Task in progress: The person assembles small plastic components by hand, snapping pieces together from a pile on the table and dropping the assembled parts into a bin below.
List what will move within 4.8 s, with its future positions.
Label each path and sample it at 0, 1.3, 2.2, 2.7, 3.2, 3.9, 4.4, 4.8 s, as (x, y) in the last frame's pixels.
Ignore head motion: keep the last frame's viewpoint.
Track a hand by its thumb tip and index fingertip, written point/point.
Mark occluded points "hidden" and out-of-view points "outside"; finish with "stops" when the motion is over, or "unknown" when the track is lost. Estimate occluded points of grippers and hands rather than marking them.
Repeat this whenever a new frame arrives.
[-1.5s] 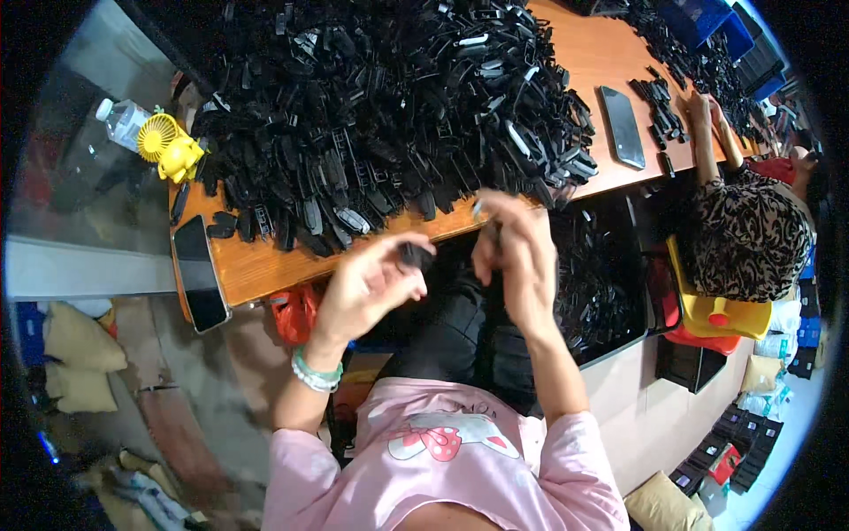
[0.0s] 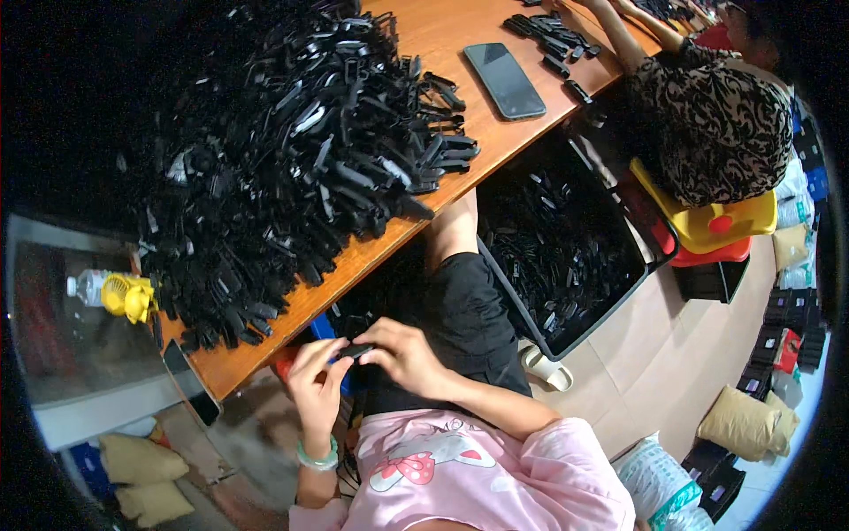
black plastic frame clip: (362, 349) hidden (424, 302) (471, 230) (429, 269) (373, 349) (355, 355) (330, 362)
black plastic cover: hidden hidden (414, 212) (418, 249) (421, 289) (354, 356) (332, 364) (318, 362)
right hand: (359, 354)/(354, 334) (482, 197)/(484, 191) (429, 298)/(428, 288) (469, 231)/(461, 217) (429, 272)/(418, 248) (380, 358)/(362, 335) (367, 362)/(335, 342) (331, 361)/(325, 343)

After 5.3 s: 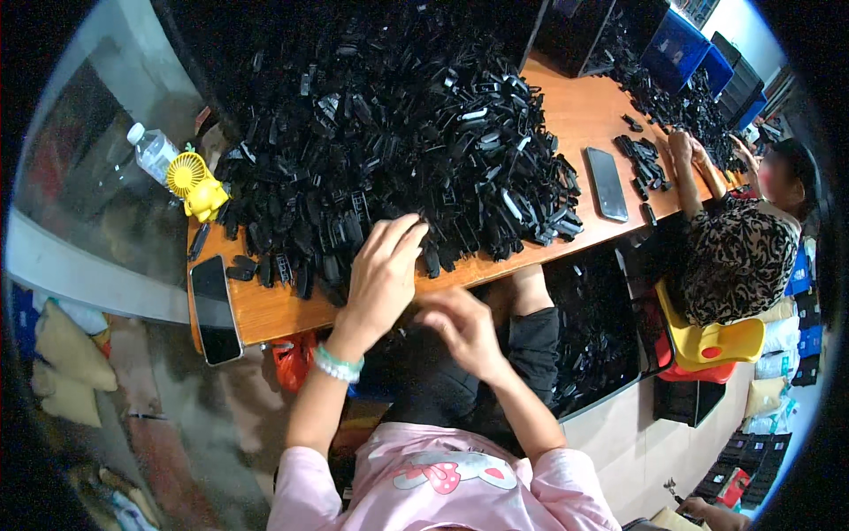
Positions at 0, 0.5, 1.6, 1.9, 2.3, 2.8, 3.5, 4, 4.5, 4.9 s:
black plastic cover: hidden hidden (436, 336) (430, 341) (421, 344) hidden hidden hidden hidden hidden
black plastic frame clip: hidden hidden (460, 332) (449, 341) (432, 344) hidden hidden hidden hidden hidden
black plastic cover: hidden hidden (331, 292) (331, 292) (331, 292) (318, 299) (301, 308) (387, 332) (437, 332) (438, 337)
black plastic frame clip: hidden hidden hidden hidden hidden hidden hidden (537, 213) (500, 288) (474, 330)
left hand: (411, 248)/(419, 225) (415, 223)/(418, 209) (434, 348)/(433, 325) (427, 350)/(424, 327) (429, 343)/(430, 330) (352, 304)/(349, 296) (304, 315)/(298, 321) (380, 338)/(388, 326) (432, 339)/(434, 318) (434, 347)/(428, 324)
right hand: (428, 312)/(428, 293) (509, 223)/(517, 219) (465, 342)/(456, 303) (455, 353)/(447, 322) (435, 358)/(431, 323) (411, 349)/(411, 325) (523, 206)/(524, 201) (525, 203)/(525, 195) (505, 293)/(498, 264) (472, 342)/(466, 303)

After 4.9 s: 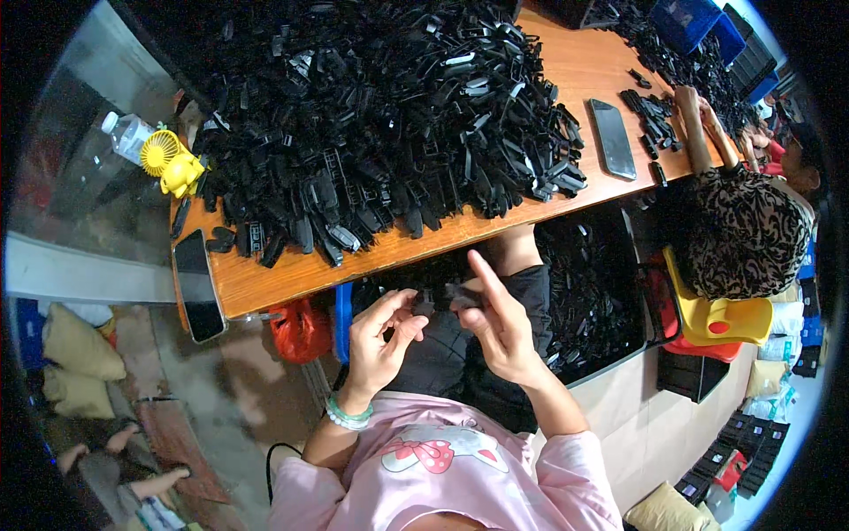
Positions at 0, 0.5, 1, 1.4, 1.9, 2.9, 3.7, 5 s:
black plastic frame clip: (463, 296) (433, 309) (427, 316) hidden hidden hidden hidden hidden
black plastic cover: (342, 238) (342, 238) (342, 238) (342, 238) (330, 269) (333, 276) (330, 281) (396, 309)
black plastic frame clip: hidden hidden hidden hidden hidden hidden (394, 265) (420, 305)
left hand: (421, 314)/(415, 289) (420, 318)/(410, 296) (406, 317)/(416, 295) (340, 247)/(328, 256) (336, 270)/(328, 280) (345, 283)/(340, 290) (338, 285)/(354, 263) (400, 317)/(392, 294)
right hand: (461, 309)/(453, 266) (440, 324)/(426, 288) (426, 312)/(428, 295) (428, 234)/(420, 226) (427, 108)/(439, 102) (442, 108)/(426, 71) (415, 242)/(413, 239) (425, 319)/(413, 287)

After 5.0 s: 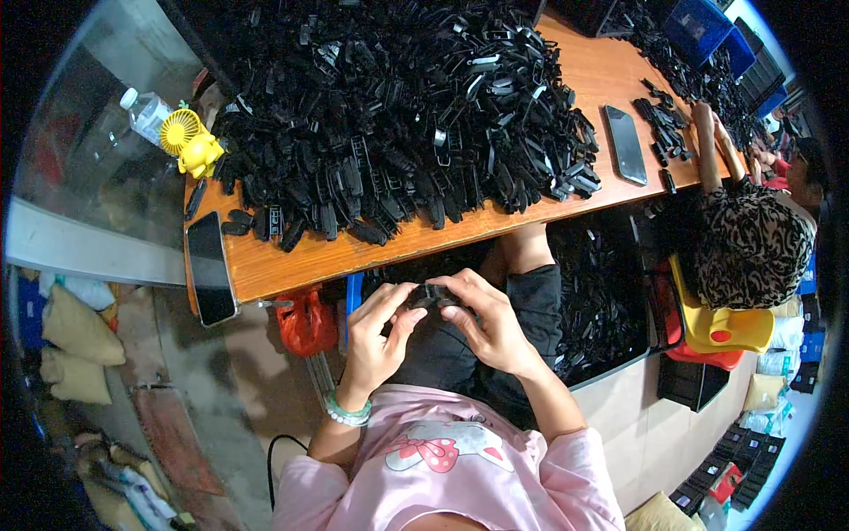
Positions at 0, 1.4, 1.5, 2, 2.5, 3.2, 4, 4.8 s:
black plastic cover: (367, 232) hidden hidden (377, 249) (415, 269) (431, 281) (441, 290) hidden
black plastic frame clip: hidden hidden hidden hidden (436, 256) (450, 280) (450, 295) hidden
black plastic cover: hidden hidden hidden hidden hidden hidden (386, 226) (389, 244)
left hand: (420, 306)/(412, 283) (372, 242)/(375, 219) (362, 246)/(366, 222) (383, 251)/(370, 247) (416, 283)/(411, 258) (431, 292)/(421, 267) (437, 296)/(444, 276) (393, 251)/(380, 235)
right hand: (444, 309)/(434, 276) (432, 291)/(428, 264) (472, 198)/(461, 186) (470, 109)/(461, 103) (450, 258)/(432, 225) (454, 295)/(443, 258) (449, 298)/(450, 281) (440, 124)/(456, 117)

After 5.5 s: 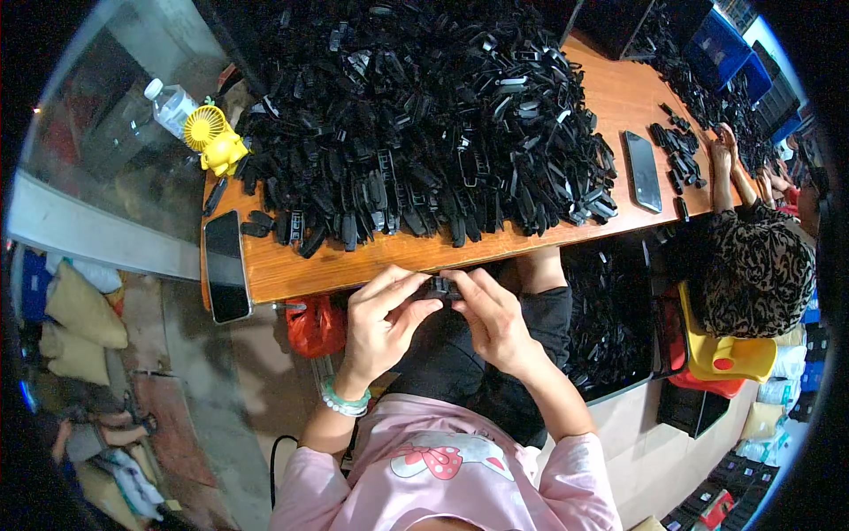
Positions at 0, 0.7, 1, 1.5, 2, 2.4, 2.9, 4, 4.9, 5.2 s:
black plastic cover: (430, 288) (475, 294) hidden hidden hidden hidden hidden hidden hidden hidden
black plastic frame clip: (448, 287) (480, 302) hidden hidden hidden hidden hidden hidden hidden hidden
black plastic cover: hidden hidden hidden hidden (457, 230) (460, 270) (451, 275) hidden hidden hidden
black plastic frame clip: hidden hidden hidden hidden (497, 228) (479, 270) (466, 277) hidden hidden hidden
black plastic cover: hidden hidden hidden hidden hidden hidden hidden hidden (467, 280) (432, 296)
black plastic frame clip: hidden hidden hidden hidden hidden hidden hidden hidden (491, 271) (455, 300)
left hand: (435, 297)/(422, 273) (467, 295)/(475, 269) (463, 206)/(461, 201) (457, 207)/(449, 204) (446, 239)/(446, 221) (460, 280)/(454, 256) (469, 280)/(461, 258) (445, 205)/(434, 203) (460, 288)/(462, 263) (431, 309)/(428, 280)
right hand: (451, 306)/(446, 266) (476, 310)/(483, 291) (482, 265)/(479, 251) (463, 156)/(474, 157) (502, 232)/(489, 211) (478, 286)/(475, 252) (464, 292)/(467, 249) (477, 244)/(475, 233) (479, 276)/(476, 248) (461, 310)/(453, 282)

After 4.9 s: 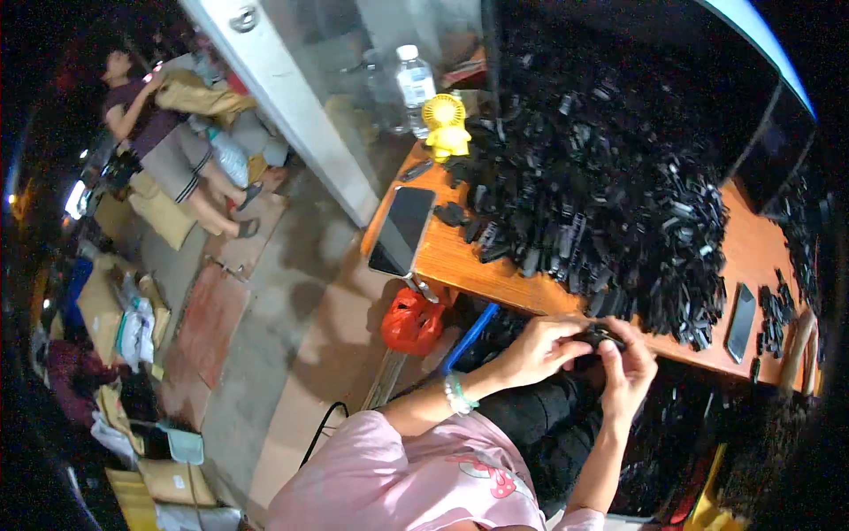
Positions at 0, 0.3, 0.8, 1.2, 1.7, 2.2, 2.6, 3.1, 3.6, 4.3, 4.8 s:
black plastic cover: (588, 337) (560, 336) (559, 345) (559, 341) hidden hidden hidden hidden hidden hidden hidden
black plastic frame clip: (609, 337) (574, 347) (570, 353) (568, 349) hidden hidden hidden hidden hidden hidden hidden
black plastic cover: hidden hidden (497, 252) (497, 252) (497, 252) (480, 266) (496, 289) (512, 323) (242, 227) (362, 280) (582, 360)
black plastic frame clip: hidden hidden hidden hidden hidden hidden hidden (583, 270) (536, 356) (560, 349) (583, 366)
left hand: (581, 341)/(589, 323) (555, 345)/(562, 323) (557, 352)/(558, 331) (555, 345)/(561, 329) (498, 274)/(500, 264) (468, 266)/(477, 259) (496, 282)/(503, 269) (513, 326)/(522, 306) (233, 207)/(214, 216) (431, 303)/(444, 282) (562, 372)/(566, 348)
right hand: (599, 337)/(607, 315) (575, 357)/(580, 333) (564, 367)/(577, 336) (555, 359)/(575, 330) (531, 368)/(537, 359) (626, 233)/(627, 232) (625, 222)/(633, 230) (579, 260)/(591, 224) (548, 347)/(533, 334) (563, 346)/(558, 323) (581, 378)/(589, 344)

